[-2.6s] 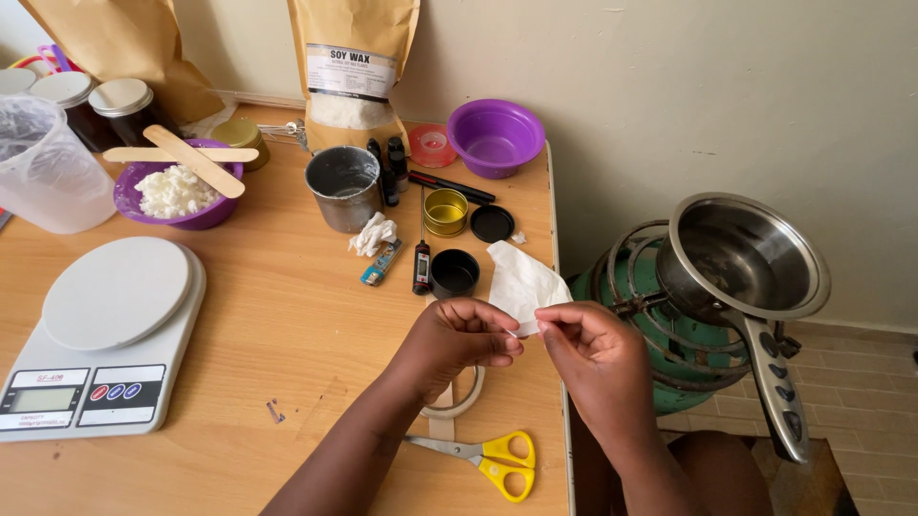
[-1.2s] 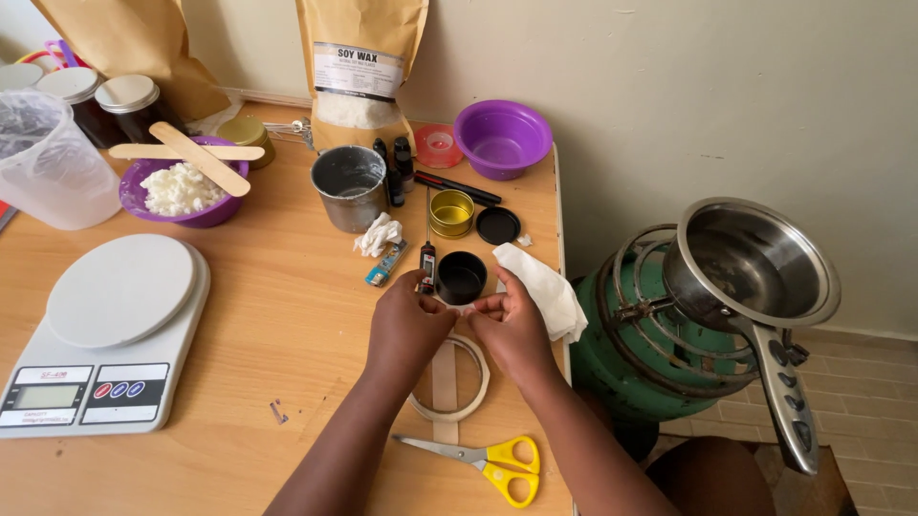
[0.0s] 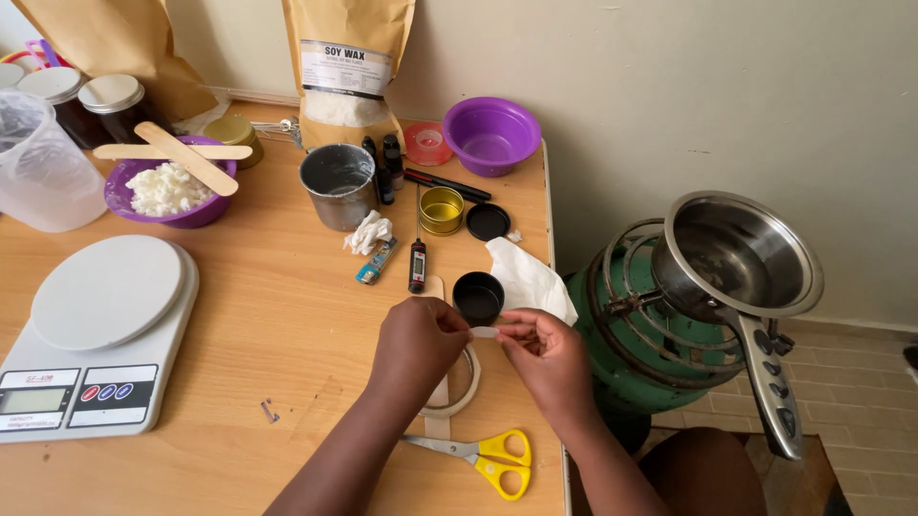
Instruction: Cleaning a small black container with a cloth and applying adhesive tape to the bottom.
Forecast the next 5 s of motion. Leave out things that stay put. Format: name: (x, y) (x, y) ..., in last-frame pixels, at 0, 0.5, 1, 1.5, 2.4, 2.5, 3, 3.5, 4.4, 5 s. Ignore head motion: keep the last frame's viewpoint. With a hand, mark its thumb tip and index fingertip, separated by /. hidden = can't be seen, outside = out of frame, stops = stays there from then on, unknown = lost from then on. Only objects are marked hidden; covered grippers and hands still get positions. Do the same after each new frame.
short strip of white tape: (483, 331) (480, 328) (482, 329) (487, 310) (482, 308) (482, 308) (482, 308) (483, 307) stops
left hand: (461, 338)/(465, 331) (462, 334)/(460, 332) (469, 332)/(465, 332) (474, 318)/(465, 310) (464, 314)/(463, 311) (463, 314)/(463, 311) (461, 313)/(462, 309) (464, 311)/(463, 307) (462, 309)/(461, 304) (465, 306)/(462, 300)
right hand: (497, 341)/(501, 311) (492, 334)/(500, 306) (494, 337)/(501, 302) (506, 313)/(514, 270) (501, 313)/(505, 266) (502, 314)/(506, 266) (504, 315)/(509, 267) (502, 310)/(509, 266) (497, 309)/(506, 265) (497, 304)/(518, 258)

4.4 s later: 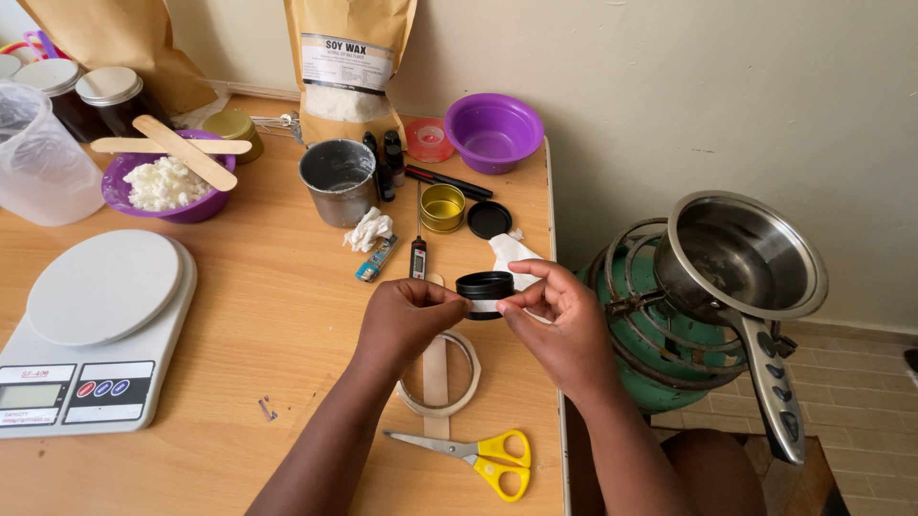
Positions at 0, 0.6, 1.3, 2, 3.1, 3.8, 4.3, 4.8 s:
small black round tin: (485, 294) (488, 286) (489, 282) (501, 292) (497, 298) (498, 296) (515, 303) (507, 303)
short strip of white tape: (483, 305) (486, 302) (486, 301) (510, 307) (497, 311) (489, 301) (524, 316) (521, 320)
left hand: (464, 309)/(463, 304) (467, 306)/(464, 300) (464, 304)/(464, 305) (494, 312)/(483, 283) (521, 326)/(497, 286) (469, 263)/(493, 287) (501, 311)/(498, 292) (514, 338)/(498, 283)
right hand: (500, 310)/(509, 265) (499, 305)/(521, 259) (500, 309)/(559, 241) (528, 293)/(529, 263) (531, 311)/(529, 279) (536, 304)/(531, 270) (521, 311)/(531, 271) (549, 302)/(531, 267)

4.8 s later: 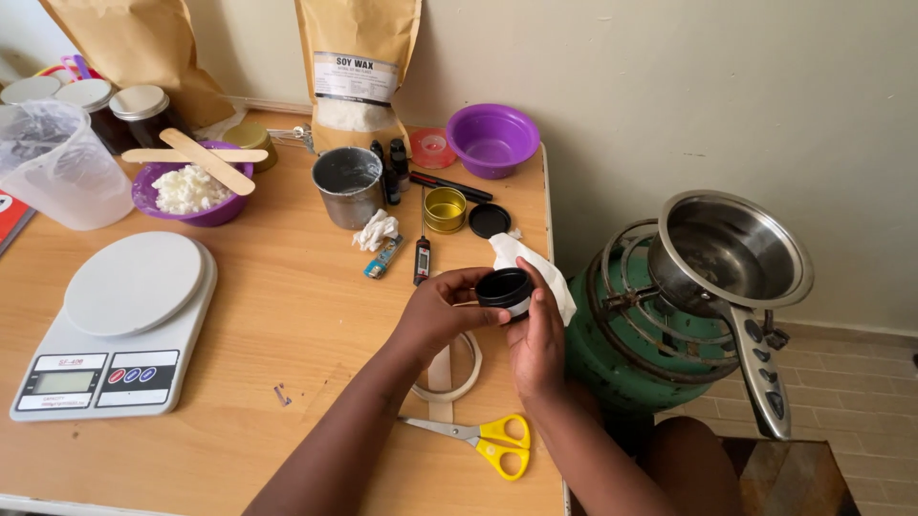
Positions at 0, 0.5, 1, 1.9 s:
small black round tin: (505, 292) (416, 246) (438, 269) (450, 280)
short strip of white tape: (518, 308) (409, 242) (434, 272) (440, 285)
black pen: (453, 186) (453, 186) (441, 181) (432, 237)
left hand: (511, 323)/(496, 275) (386, 237)/(421, 240) (400, 241)/(443, 251) (421, 243)/(479, 250)
right hand: (543, 290)/(527, 259) (526, 236)/(525, 228) (469, 203)/(465, 189) (483, 288)/(477, 284)

